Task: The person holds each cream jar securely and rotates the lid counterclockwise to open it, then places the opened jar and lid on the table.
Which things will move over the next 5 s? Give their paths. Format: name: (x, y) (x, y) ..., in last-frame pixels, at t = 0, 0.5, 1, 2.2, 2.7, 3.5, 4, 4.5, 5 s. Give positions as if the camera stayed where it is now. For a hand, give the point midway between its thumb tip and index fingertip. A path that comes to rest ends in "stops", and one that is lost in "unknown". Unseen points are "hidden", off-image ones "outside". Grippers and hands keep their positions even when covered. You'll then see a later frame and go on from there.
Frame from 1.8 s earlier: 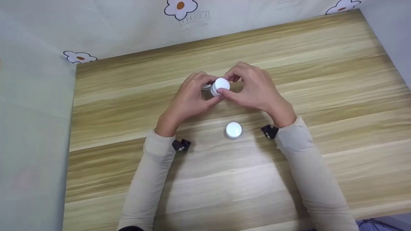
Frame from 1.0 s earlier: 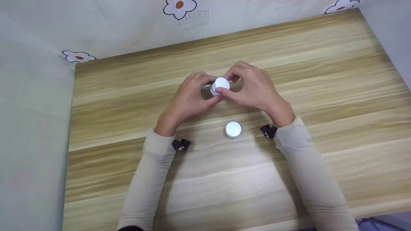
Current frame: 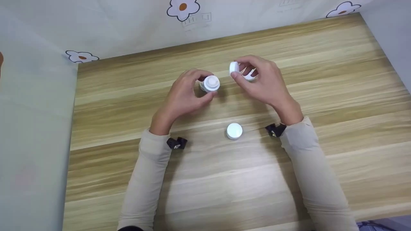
small white cream jar: (211, 84) (202, 81) (190, 81) (183, 89) (186, 94) stops
white round jar lid: (234, 69) (251, 66) (270, 62) (269, 72) (268, 75) stops
left hand: (212, 87) (201, 84) (190, 84) (183, 92) (186, 97) (187, 98) (184, 96) (185, 81) (195, 78)
right hand: (232, 70) (248, 67) (266, 65) (267, 75) (267, 79) (267, 81) (272, 76) (246, 98) (231, 131)

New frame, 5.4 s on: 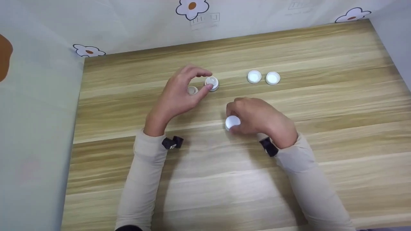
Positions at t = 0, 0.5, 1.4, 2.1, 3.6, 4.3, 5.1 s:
small white cream jar: (232, 125) (230, 116) (226, 90) (220, 91) stops
white round jar lid: (233, 122) (231, 114) (231, 86) (224, 88) stops
left hand: (209, 83) (211, 85) (222, 97) stops
right hand: (231, 129) (227, 119) (227, 90) stops

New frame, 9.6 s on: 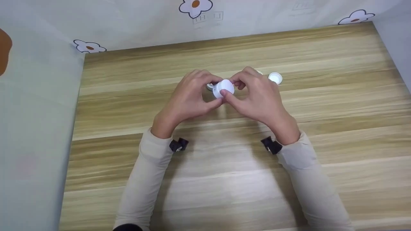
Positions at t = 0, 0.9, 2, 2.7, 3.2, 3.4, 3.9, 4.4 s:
small white cream jar: (220, 91) (218, 88) (188, 77) (183, 75) (178, 80) (177, 83) (179, 89) (178, 91)
white round jar lid: (226, 87) (236, 80) (262, 66) (272, 64) (296, 60) (293, 67) (290, 77) (289, 79)
left hand: (221, 93) (217, 91) (187, 80) (183, 79) (177, 82) (176, 85) (178, 92) (177, 95)
right hand: (224, 91) (231, 80) (257, 68) (270, 66) (292, 62) (291, 67) (287, 79) (287, 83)

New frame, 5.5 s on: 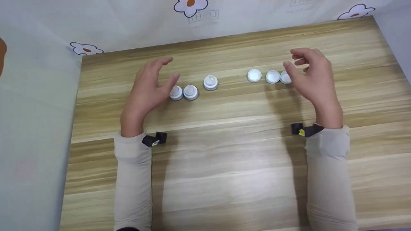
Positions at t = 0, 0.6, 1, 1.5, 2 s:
left hand: (174, 69) (206, 64) (211, 64) (213, 66) (216, 67)
right hand: (284, 59) (236, 69) (232, 69) (235, 67) unknown

